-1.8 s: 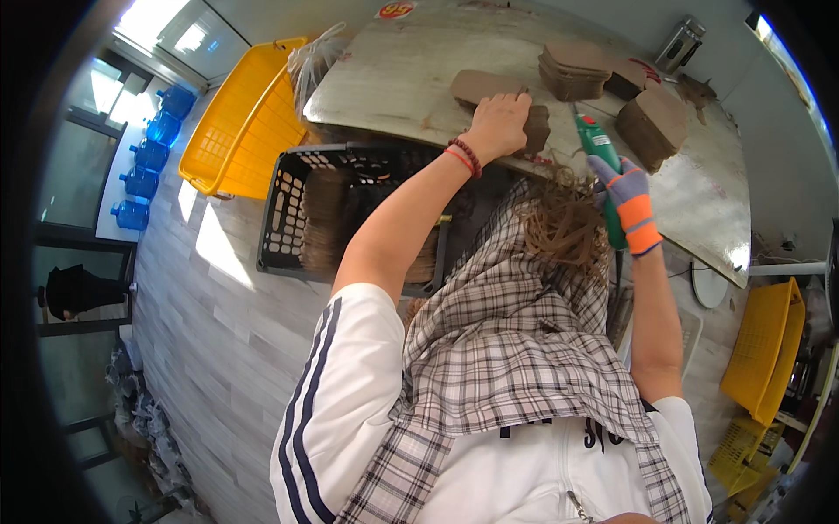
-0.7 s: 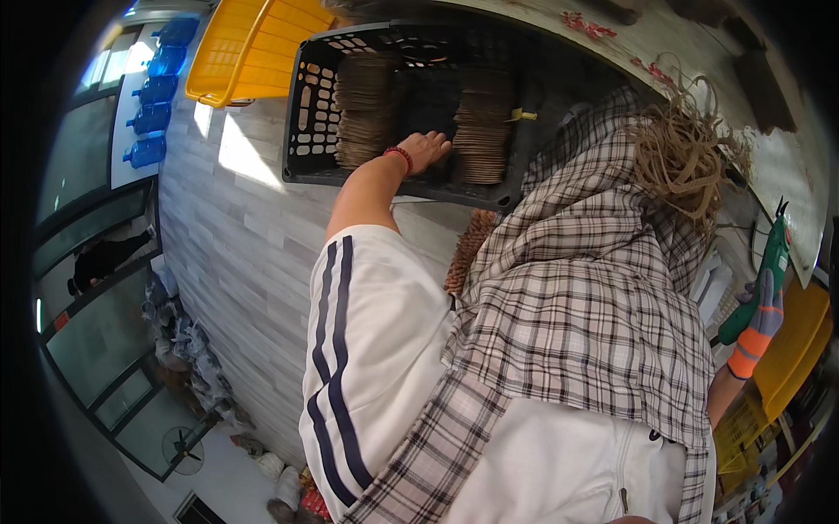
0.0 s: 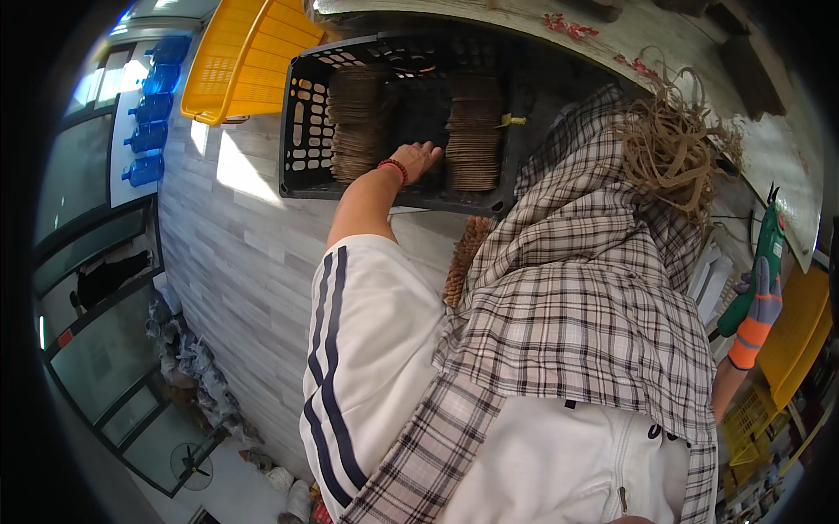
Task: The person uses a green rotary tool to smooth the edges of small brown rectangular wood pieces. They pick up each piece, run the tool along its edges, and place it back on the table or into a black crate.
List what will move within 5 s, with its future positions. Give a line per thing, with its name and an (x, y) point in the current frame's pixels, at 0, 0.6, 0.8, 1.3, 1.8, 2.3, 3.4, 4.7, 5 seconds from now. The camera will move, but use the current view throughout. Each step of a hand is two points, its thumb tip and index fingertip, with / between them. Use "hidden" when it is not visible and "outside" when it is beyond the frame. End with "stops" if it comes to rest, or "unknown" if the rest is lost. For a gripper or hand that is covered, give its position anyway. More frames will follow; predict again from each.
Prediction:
green electric cutting tool: (766, 255) (764, 255) (763, 253) (762, 260) (757, 267) (756, 184) (741, 99) (771, 239) (768, 243)
small stack of brown pieces: (596, 8) (596, 8) (596, 8) (596, 8) outside outside outside (430, 154) (430, 159)
left hand: (419, 165)/(431, 154) (427, 159)/(437, 151) (424, 158)/(434, 155) (450, 3)/outside outside (615, 11)/outside (590, 1)/outside (416, 152)/(425, 140) (420, 160)/(429, 143)
right hand: (764, 266)/(760, 261) (763, 268)/(758, 260) (763, 263)/(757, 259) (761, 262)/(757, 262) (752, 270)/(750, 270) (751, 183)/(751, 182) (735, 96)/(736, 101) (768, 250)/(765, 248) (765, 255)/(762, 250)

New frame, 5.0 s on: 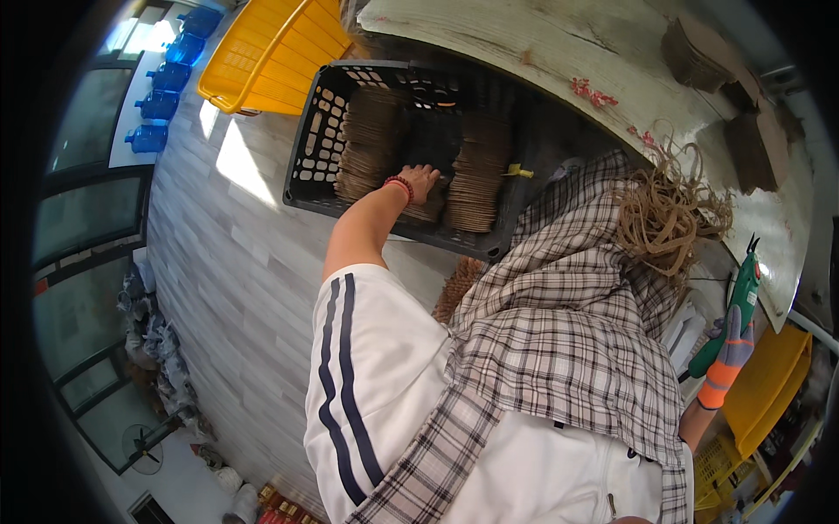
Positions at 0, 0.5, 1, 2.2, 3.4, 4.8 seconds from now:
green electric cutting tool: (741, 301) (722, 305) (696, 308) (732, 284) (755, 295) (733, 311)
tall stack of brown pieces: (699, 55) (699, 55) (677, 47) (729, 138) stops
brown rounded rectangular piece: hidden hidden hidden (756, 125) (766, 207) (710, 226)
left hand: (423, 191)/(434, 175) (519, 92)/(524, 89) (680, 27)/outside (745, 119)/(737, 102) (752, 211)/(749, 186) (699, 201)/(704, 187)
right hand: (737, 312)/(734, 308) (716, 306)/(719, 304) (686, 310)/(700, 305) (723, 291)/(731, 281) (748, 299)/(746, 291) (726, 326)/(726, 309)

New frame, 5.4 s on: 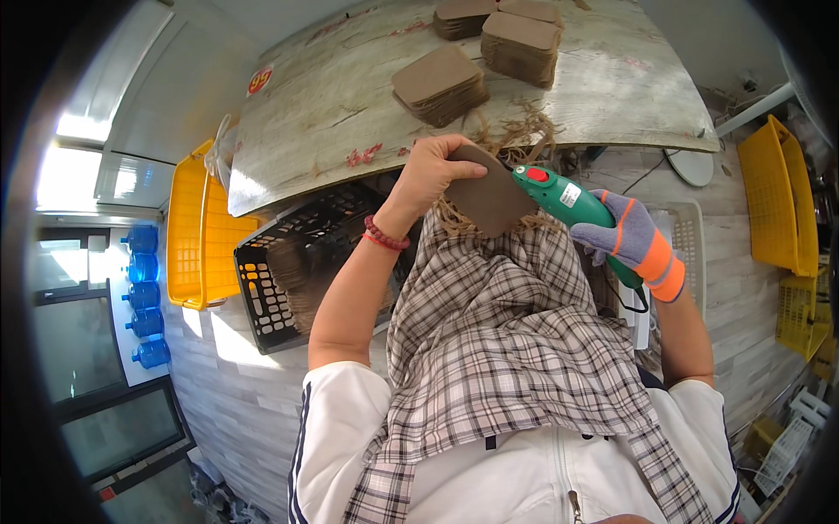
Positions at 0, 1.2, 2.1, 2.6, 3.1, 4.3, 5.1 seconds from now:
green electric cutting tool: (573, 204) (582, 205) (597, 173) (613, 151) (620, 190) (583, 202) (593, 183)
brown rounded rectangular piece: (489, 191) (352, 134) stops
brown rounded rectangular piece: (435, 75) (438, 70) (515, 66) (543, 102) (521, 124) (492, 173) (463, 98)
left hand: (482, 170)/(484, 159) (423, 84)/(404, 62) (513, 85)/(501, 71) (544, 122)/(533, 105) (502, 143)/(502, 117) (479, 157)/(482, 146) (471, 115)/(459, 99)
right hand: (573, 231)/(575, 212) (576, 222)/(582, 205) (586, 188)/(591, 178) (602, 168)/(607, 162) (617, 212)/(620, 197) (583, 227)/(586, 208) (587, 196)/(594, 185)

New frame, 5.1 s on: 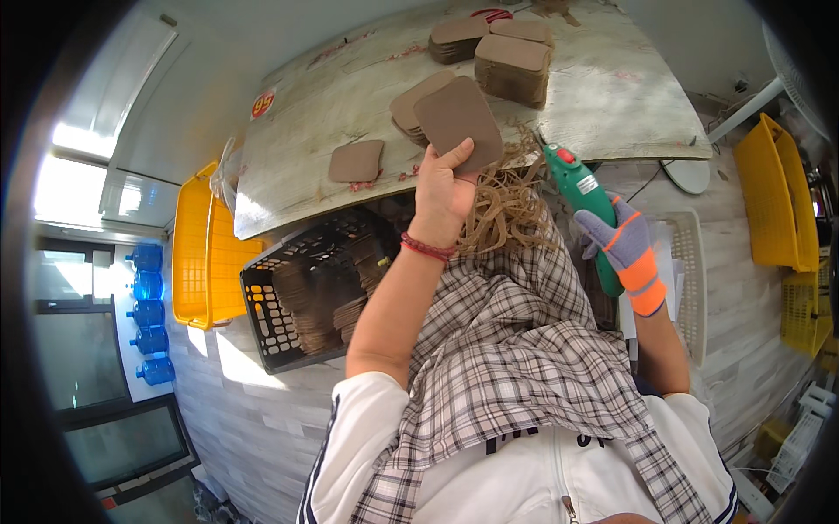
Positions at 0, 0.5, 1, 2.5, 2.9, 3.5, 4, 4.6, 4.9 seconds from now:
green electric cutting tool: (587, 200) (581, 194) (604, 195) (580, 184) (586, 175) (589, 181) (608, 183) (587, 210) (586, 214)
brown rounded rectangular piece: (459, 124) (482, 114) (389, 148) (347, 160) stops
brown rounded rectangular piece: (412, 102) (412, 102) (412, 102) (474, 86) (496, 104) (507, 117) (514, 137) (505, 194) (486, 195)
left hand: (467, 140)/(456, 123) (500, 128)/(475, 110) (370, 155)/(361, 134) (483, 107)/(469, 92) (505, 127)/(490, 110) (516, 142)/(502, 124) (508, 162)/(506, 145) (488, 206)/(494, 185) (471, 195)/(469, 179)
right hand: (581, 213)/(588, 202) (571, 212)/(580, 201) (599, 210)/(604, 198) (571, 203)/(578, 189) (574, 195)/(582, 183) (577, 202)/(587, 190) (602, 206)/(606, 190) (584, 238)/(588, 217) (585, 240)/(587, 223)

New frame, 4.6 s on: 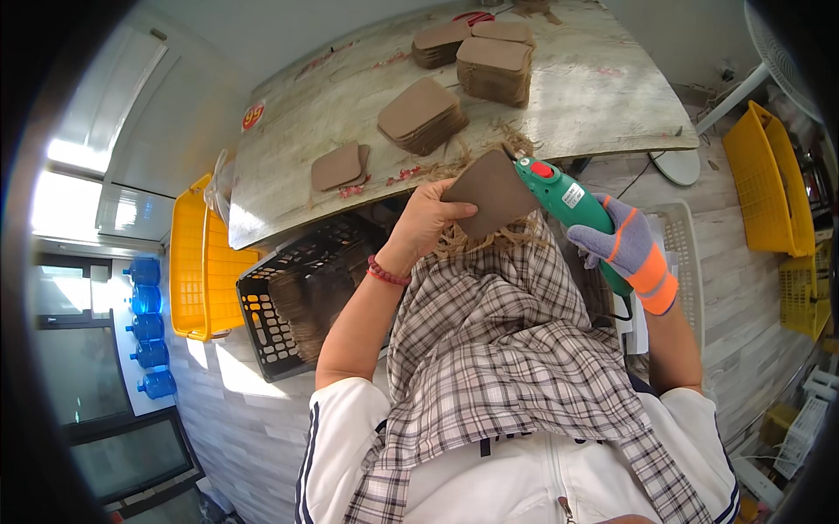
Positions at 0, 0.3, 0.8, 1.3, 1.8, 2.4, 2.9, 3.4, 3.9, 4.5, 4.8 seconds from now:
green electric cutting tool: (572, 204) (570, 209) (557, 227) (528, 228) (556, 213) (560, 218) (562, 187) (569, 178) (588, 184) (565, 200) (564, 207)
brown rounded rectangular piece: (489, 194) (470, 195) (455, 209) (464, 244) (330, 168) stops
brown rounded rectangular piece: (417, 107) (417, 107) (417, 107) (417, 107) (417, 107) (411, 101) (450, 95) (484, 121) (491, 148) (490, 197) (459, 196)
left hand: (474, 207)/(480, 185) (457, 196)/(454, 181) (448, 191)/(448, 179) (470, 226)/(473, 209) (327, 152)/(307, 142) (405, 115)/(382, 107) (460, 118)/(445, 105) (496, 144)/(481, 127) (485, 169)/(481, 147) (474, 209)/(482, 186) (449, 188)/(441, 176)
right hand: (569, 232)/(573, 212) (570, 235)/(572, 218) (559, 253)/(561, 230) (530, 253)/(533, 232) (555, 234)/(559, 220) (555, 237)/(561, 220) (556, 207)/(562, 195) (559, 197)/(567, 189) (584, 207)/(588, 195) (565, 223)/(566, 204) (563, 232)/(568, 220)

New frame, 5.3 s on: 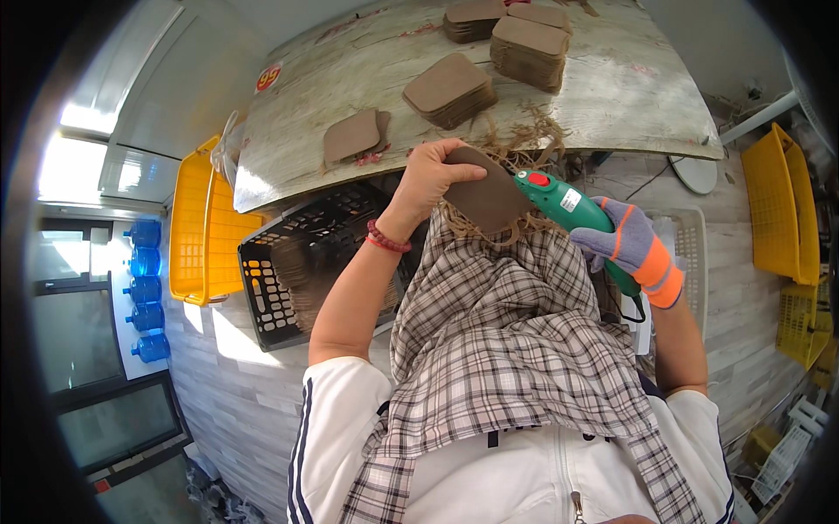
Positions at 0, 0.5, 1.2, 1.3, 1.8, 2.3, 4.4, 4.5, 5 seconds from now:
green electric cutting tool: (572, 210) (567, 204) (584, 208) (584, 206) (587, 174) (602, 166) (571, 203) (569, 202) hidden
brown rounded rectangular piece: (486, 190) (388, 153) (345, 137) (345, 137) (345, 137) (345, 137) (345, 137) (345, 137) hidden
brown rounded rectangular piece: (444, 83) (444, 83) (452, 81) (451, 78) (477, 56) (522, 84) (494, 199) (494, 201) (331, 134)
left hand: (482, 172)/(481, 160) (370, 137)/(368, 123) (438, 93)/(419, 75) (436, 90)/(417, 76) (474, 78)/(463, 68) (523, 104)/(511, 87) (493, 180)/(495, 168) (493, 183)/(496, 170) (324, 129)/(314, 116)
right hand: (571, 236)/(575, 220) (562, 224)/(566, 207) (580, 226)/(584, 216) (580, 225)/(586, 212) (581, 193)/(588, 180) (593, 185)/(598, 177) (572, 232)/(574, 213) (570, 231)/(571, 212) (572, 214)/(576, 203)

